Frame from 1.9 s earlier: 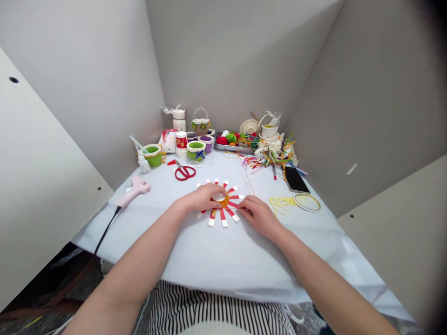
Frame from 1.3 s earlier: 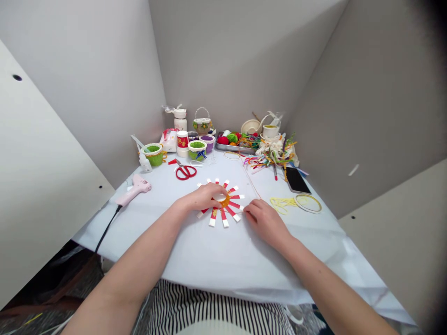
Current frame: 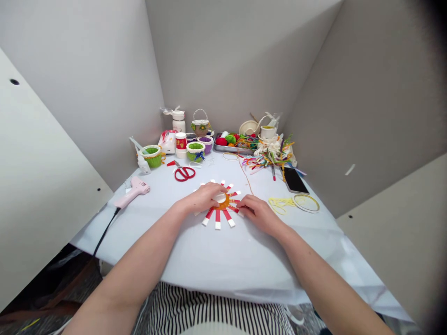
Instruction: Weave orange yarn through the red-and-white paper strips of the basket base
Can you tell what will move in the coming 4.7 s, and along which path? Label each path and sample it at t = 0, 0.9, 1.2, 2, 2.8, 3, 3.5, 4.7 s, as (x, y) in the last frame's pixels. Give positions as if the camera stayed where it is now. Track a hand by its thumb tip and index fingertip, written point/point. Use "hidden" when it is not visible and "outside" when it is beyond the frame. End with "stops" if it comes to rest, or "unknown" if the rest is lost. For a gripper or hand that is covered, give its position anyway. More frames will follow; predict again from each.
right hand: (241, 208)/(237, 211) (243, 205)/(242, 208) (240, 200)/(239, 203) (246, 213)/(242, 216) (239, 198)/(240, 202) (238, 199)/(239, 202) (238, 200)/(238, 202) (238, 196)/(238, 199)

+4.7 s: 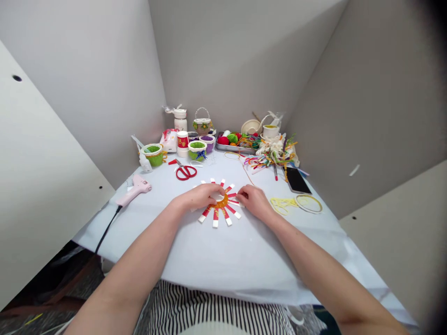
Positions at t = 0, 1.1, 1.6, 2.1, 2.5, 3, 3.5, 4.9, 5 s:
orange yarn strand: (250, 180) (253, 185) (257, 188) (249, 180) (249, 179) (250, 182) (251, 188) (254, 179) (255, 179)
left hand: (214, 202)/(224, 197) (214, 200)/(224, 195) (213, 202)/(224, 199) (212, 201)/(225, 198) (223, 201)/(227, 192) (213, 198)/(223, 195) (212, 199)/(223, 197) (222, 190)/(221, 183) (220, 182)/(217, 183)
right hand: (239, 196)/(239, 198) (247, 209)/(241, 212) (251, 215)/(244, 217) (238, 195)/(238, 198) (238, 197)/(237, 199) (240, 203)/(236, 205) (247, 219)/(242, 224) (235, 193)/(235, 195) (235, 192)/(235, 195)

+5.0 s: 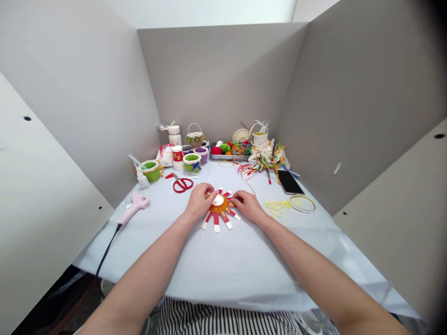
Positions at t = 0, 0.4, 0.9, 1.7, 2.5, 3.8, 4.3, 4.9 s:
left hand: (216, 192)/(214, 193) (207, 183)/(207, 188) (205, 193)/(207, 185) (217, 205)/(220, 193) (213, 206)/(223, 201) (224, 215)/(227, 203) (211, 210)/(223, 208) (219, 215)/(223, 208)
right hand: (232, 200)/(233, 202) (234, 196)/(234, 199) (234, 196)/(234, 199) (231, 202)/(231, 205) (233, 211)/(231, 214) (241, 205)/(240, 209) (235, 210)/(236, 214) (244, 217)/(242, 220)

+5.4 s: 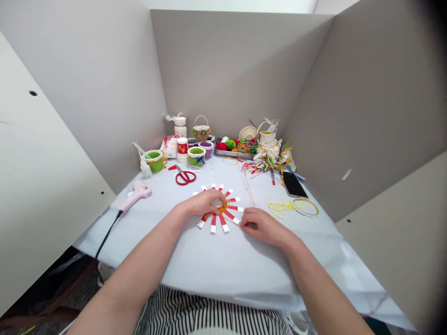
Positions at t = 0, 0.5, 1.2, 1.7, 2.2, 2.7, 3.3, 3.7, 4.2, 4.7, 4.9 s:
orange yarn strand: (250, 193) (246, 182) (247, 185) (250, 192) (252, 190) (252, 186) (250, 187) (249, 191) (252, 190) stops
left hand: (219, 212)/(226, 207) (220, 213)/(225, 208) (218, 206)/(226, 200) (217, 206)/(225, 206) (215, 207)/(225, 207) (219, 207)/(227, 205) (217, 205)/(227, 200) (213, 203)/(224, 203) (214, 204)/(224, 204) (224, 211)/(229, 205) (227, 210)/(230, 200)
right hand: (246, 225)/(243, 231) (242, 201)/(241, 204) (239, 207)/(239, 209) (245, 223)/(242, 227) (247, 216)/(244, 220) (242, 205)/(241, 207) (241, 209)/(240, 211) (246, 222)/(242, 226) (247, 216)/(243, 219) (245, 209)/(244, 212) (245, 209)/(244, 212)

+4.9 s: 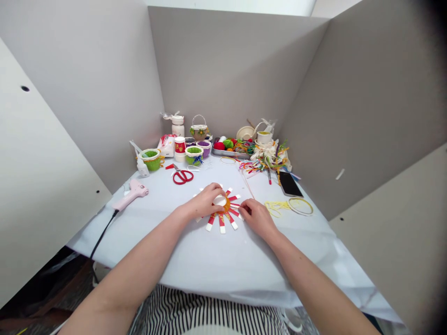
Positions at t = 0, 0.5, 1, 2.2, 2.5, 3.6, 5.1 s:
orange yarn strand: (249, 189) (246, 188) (247, 192) (244, 181) (245, 183) (247, 191) (247, 188)
left hand: (225, 209)/(227, 199) (212, 203)/(223, 198) (218, 209)/(223, 201) (219, 211)/(223, 202) (221, 207)/(224, 197) (215, 212)/(220, 204) (210, 208)/(219, 200)
right hand: (242, 208)/(241, 211) (239, 212)/(236, 215) (241, 220)/(238, 224) (236, 197)/(235, 199) (236, 201)/(235, 204) (241, 222)/(236, 225) (240, 213)/(236, 215)

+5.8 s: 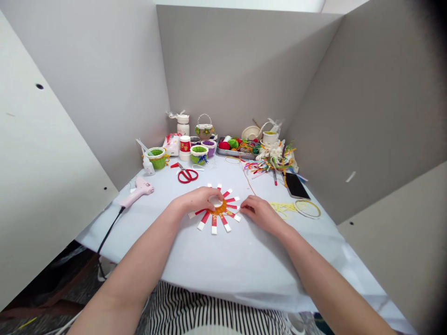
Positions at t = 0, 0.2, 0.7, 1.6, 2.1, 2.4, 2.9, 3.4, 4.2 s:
orange yarn strand: (250, 185) (248, 182) (248, 181) (253, 193) (254, 193) (247, 182) (248, 182) (248, 182) (249, 195)
left hand: (212, 209)/(222, 203) (213, 209)/(222, 202) (222, 207)/(225, 196) (212, 206)/(223, 202) (212, 206)/(223, 204) (211, 206)/(223, 204) (214, 205)/(225, 200) (225, 206)/(225, 194) (211, 204)/(224, 200)
right hand: (242, 208)/(241, 211) (238, 200)/(237, 203) (236, 201)/(236, 203) (250, 224)/(244, 227) (250, 222)/(244, 225) (242, 203)/(240, 207) (238, 201)/(238, 204) (239, 202)/(238, 204) (244, 228)/(239, 232)

